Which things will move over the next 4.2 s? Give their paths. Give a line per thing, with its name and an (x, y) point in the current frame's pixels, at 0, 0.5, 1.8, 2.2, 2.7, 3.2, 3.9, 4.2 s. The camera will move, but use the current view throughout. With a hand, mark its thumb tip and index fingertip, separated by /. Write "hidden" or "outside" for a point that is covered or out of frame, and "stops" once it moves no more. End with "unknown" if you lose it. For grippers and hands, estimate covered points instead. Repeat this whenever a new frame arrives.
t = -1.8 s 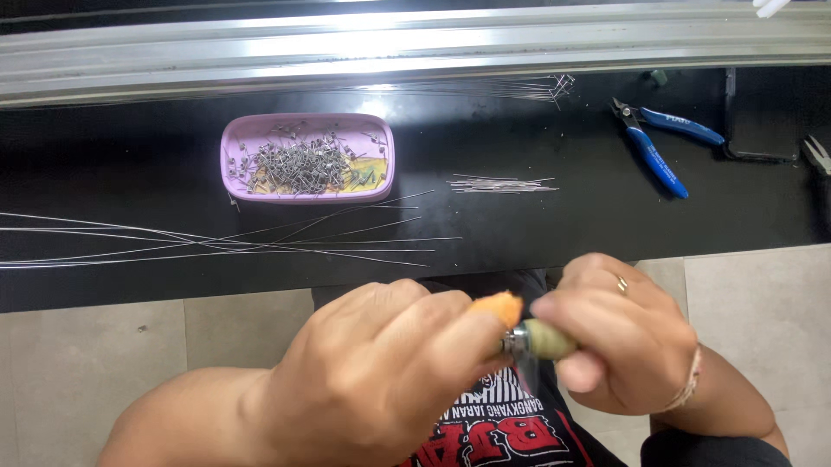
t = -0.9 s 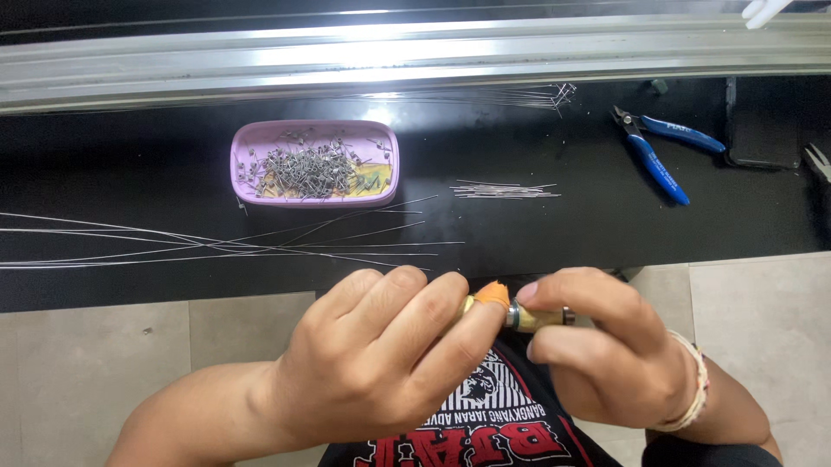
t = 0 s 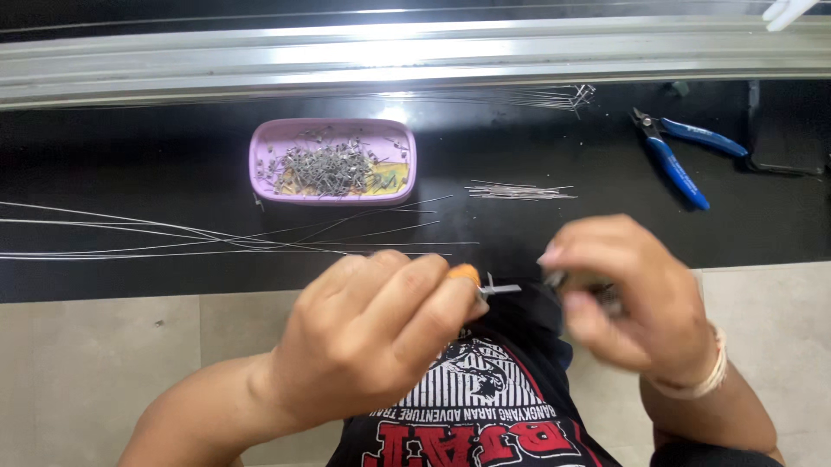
wooden-handled mandrel tool with steel pin: (465, 293) (300, 203) (508, 364) (507, 353) (504, 361) (491, 317) (496, 309) (490, 295)
short wooden-handled winding tool: (579, 284) (578, 208) (609, 291) (599, 353) (565, 361) (552, 334) (565, 320) (548, 307)
short thin wire piece: hidden hidden (538, 319) (522, 310) (531, 340) hidden hidden hidden
left hand: (484, 311)/(467, 275) (278, 205)/(351, 145) (525, 380)/(531, 340) (521, 369)/(522, 321) (517, 381)/(518, 332) (511, 314)/(509, 312) (523, 303)/(520, 299) (503, 301)/(509, 283)
right hand: (572, 285)/(552, 260) (549, 197)/(546, 197) (572, 285)/(597, 271) (597, 372)/(598, 327) (569, 380)/(576, 393) (570, 358)/(552, 355) (612, 338)/(545, 305) (567, 324)/(552, 318)

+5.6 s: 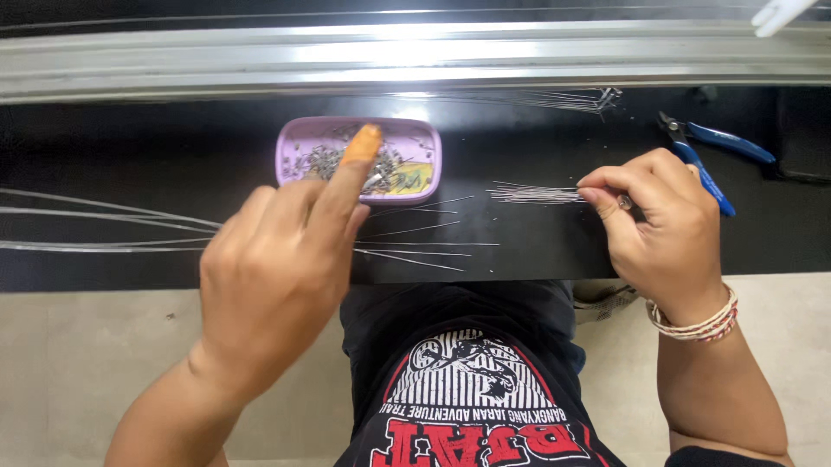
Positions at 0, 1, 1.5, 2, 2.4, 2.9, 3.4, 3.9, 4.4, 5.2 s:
wooden-handled mandrel tool with steel pin: (356, 192) (535, 369) (529, 351) (524, 352) (501, 318) (505, 309) (507, 305) (482, 296) (306, 204) (485, 313)
short wooden-handled winding tool: (626, 202) (618, 291) (613, 353) (577, 350) (555, 329) (564, 316) (571, 321) (592, 288) (597, 210) hidden
short thin wire piece: hidden (568, 321) (544, 302) (532, 292) (525, 286) (519, 286) (512, 287) (505, 287) hidden hidden
left hand: (355, 196)/(364, 142) (554, 387)/(566, 345) (542, 363)/(540, 319) (536, 360)/(537, 314) (526, 316)/(520, 317) (520, 312)/(528, 302) (512, 313)/(528, 298) (494, 309)/(484, 284) (293, 191)/(358, 143) (515, 343)/(523, 269)
right hand: (588, 183)/(585, 187) (595, 289)/(573, 294) (603, 374)/(609, 320) (599, 393)/(578, 317) (576, 373)/(557, 365) (565, 359)/(573, 330) (588, 342)/(571, 345) (588, 299)/(571, 265) (572, 198)/(567, 197) (602, 231)/(584, 250)

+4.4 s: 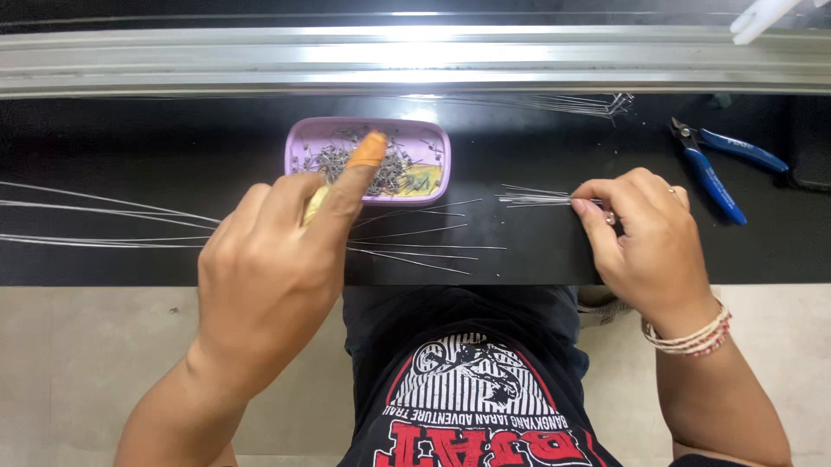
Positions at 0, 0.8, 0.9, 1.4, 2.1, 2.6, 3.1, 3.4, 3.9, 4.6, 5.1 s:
wooden-handled mandrel tool with steel pin: (318, 205) (497, 317) (513, 333) (540, 372) (545, 356) (543, 350) (526, 327) (516, 314) (516, 307) (401, 244) (339, 202)
short wooden-handled winding tool: (608, 215) hidden hidden hidden (626, 362) (599, 353) (576, 327) (570, 321) (577, 320) (621, 226) (594, 218)
short thin wire piece: hidden (570, 294) (567, 322) (572, 338) (562, 308) (555, 332) (548, 353) hidden hidden hidden hidden
short thin wire piece: hidden (556, 198) (556, 198) (556, 198) (556, 198) (556, 198) (556, 198) (556, 198) (556, 198) (556, 198) (542, 181)
left hand: (305, 191)/(372, 145) (526, 349)/(535, 274) (540, 366)/(553, 297) (560, 392)/(572, 352) (554, 368)/(558, 325) (557, 340)/(549, 337) (536, 321)/(523, 328) (533, 315)/(540, 309) (533, 306)/(538, 300) (413, 249)/(440, 237) (345, 190)/(340, 137)
right hand: (583, 203)/(577, 202) (615, 237)/(596, 256) (615, 258)/(588, 280) (613, 279)/(579, 301) (609, 380)/(611, 326) (637, 396)/(589, 333) (596, 347)/(577, 328) (570, 354)/(570, 331) (590, 339)/(576, 339) (583, 236)/(584, 197) (562, 206)/(561, 197)

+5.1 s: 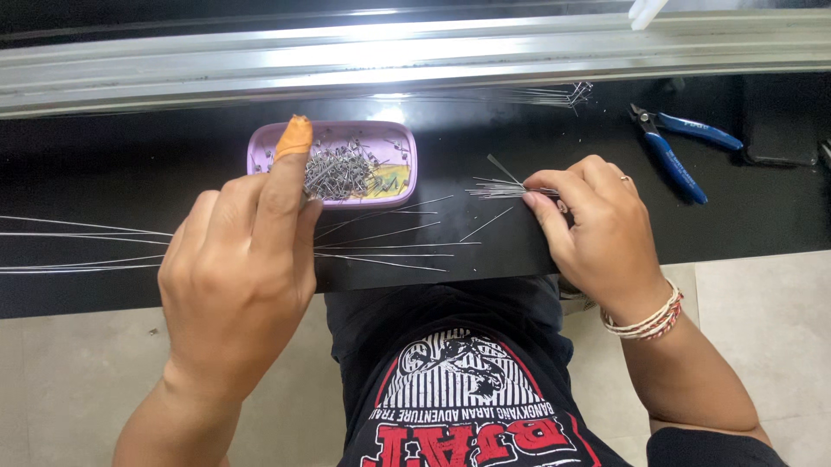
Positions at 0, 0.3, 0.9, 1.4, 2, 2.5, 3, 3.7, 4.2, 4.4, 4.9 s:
wooden-handled mandrel tool with steel pin: (301, 204) (298, 208) (491, 339) (512, 355) (512, 347) (494, 327) (477, 309) (474, 299) (480, 295) (485, 296) (345, 237)
short wooden-handled winding tool: (562, 205) (574, 202) (624, 235) (600, 286) (574, 343) (567, 340) (549, 315) (547, 310) (547, 305) (555, 301) (573, 212)
short thin wire piece: hidden hidden (534, 303) (538, 307) (524, 292) (512, 278) (503, 267) hidden hidden hidden hidden
left hand: (307, 192)/(296, 137) (323, 193)/(290, 140) (522, 366)/(529, 300) (531, 368)/(538, 323) (525, 360)/(521, 311) (515, 328)/(508, 325) (499, 312)/(502, 308) (490, 300)/(501, 291) (498, 292)/(503, 290) (506, 305)/(503, 292) (351, 240)/(381, 223)
right hand: (531, 195)/(529, 186) (546, 181)/(541, 185) (581, 240)/(546, 259) (563, 277)/(548, 268) (576, 364)/(572, 314) (600, 388)/(563, 318) (536, 347)/(538, 349) (552, 342)/(536, 334) (553, 329)/(542, 332) (592, 321)/(536, 282) (540, 231)/(541, 186)

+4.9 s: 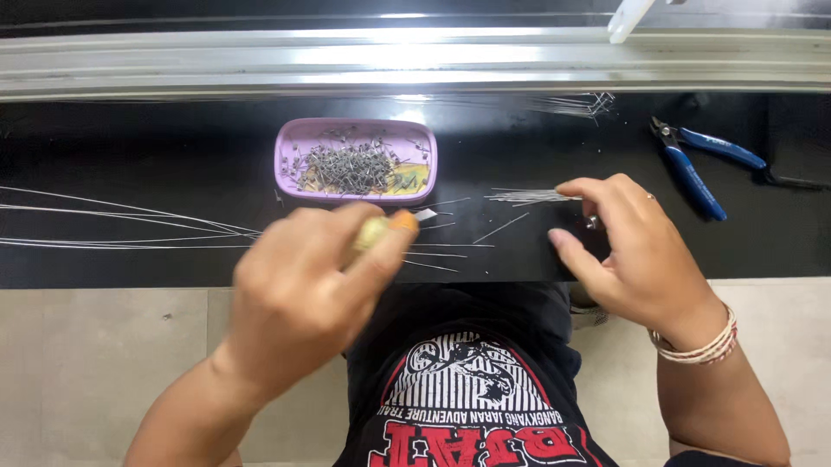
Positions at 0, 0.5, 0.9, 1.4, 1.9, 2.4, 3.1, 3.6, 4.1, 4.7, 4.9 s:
wooden-handled mandrel tool with steel pin: (374, 233) (359, 221) (349, 212) (402, 266) (440, 300) (519, 340) (544, 369) (545, 350) (532, 357) (505, 316) (506, 313)
short wooden-handled winding tool: (591, 222) (582, 208) hidden hidden hidden hidden (671, 267) (633, 354) (588, 351) (568, 331) (569, 322)
short thin wire piece: hidden hidden hidden hidden hidden (573, 323) (583, 331) (562, 300) (554, 309) (528, 283) (549, 351)
left hand: (379, 237)/(408, 222) (335, 189)/(343, 132) (357, 207)/(347, 150) (420, 267)/(416, 211) (469, 317)/(475, 252) (548, 380)/(563, 301) (564, 392)/(580, 347) (551, 366)/(555, 321) (546, 375)/(547, 328) (522, 318)/(530, 313) (529, 320)/(512, 326)
right hand: (557, 238)/(560, 194) (543, 203)/(547, 183) (524, 248)/(501, 226) (564, 193)/(567, 175) (587, 183)/(584, 189) (640, 255)/(595, 277) (623, 284)/(584, 296) (612, 352)/(624, 331) (591, 356)/(592, 387) (579, 367)/(560, 356) (598, 352)/(567, 315)

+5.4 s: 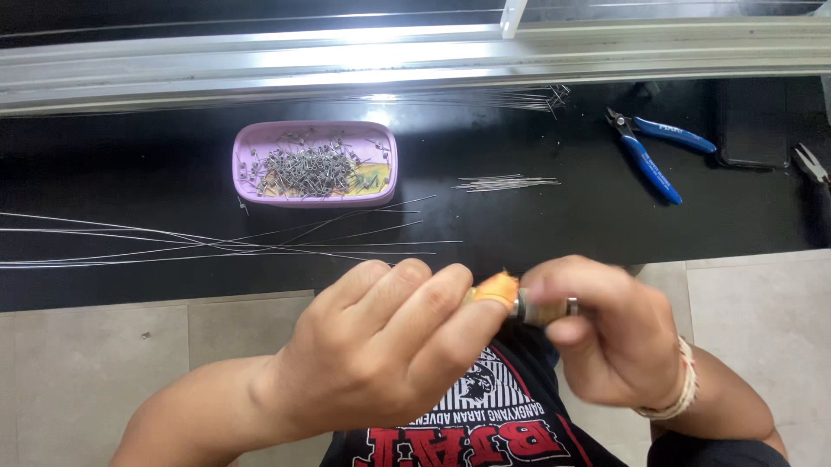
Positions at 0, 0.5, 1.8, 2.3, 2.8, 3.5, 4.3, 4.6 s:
wooden-handled mandrel tool with steel pin: (471, 298) hidden (446, 319) (498, 353) (506, 345) (499, 349) (478, 306) (479, 301)
short wooden-handled winding tool: (545, 306) (540, 300) hidden (614, 264) (592, 322) (551, 346) (546, 310) (547, 309)
short thin wire piece: hidden hidden (537, 264) (540, 319) (523, 296) (523, 365) hidden hidden
left hand: (492, 305)/(484, 298) (489, 306)/(486, 293) (482, 350)/(485, 277) (526, 377)/(536, 325) (518, 363)/(518, 318) (514, 373)/(513, 315) (489, 308)/(505, 298) (505, 310)/(497, 299)
right hand: (565, 332)/(538, 290) (573, 320)/(523, 283) (577, 214)/(565, 229) (573, 281)/(544, 292) (569, 327)/(596, 316) (574, 381)/(555, 323) (587, 344)/(520, 284) (585, 321)/(531, 289)

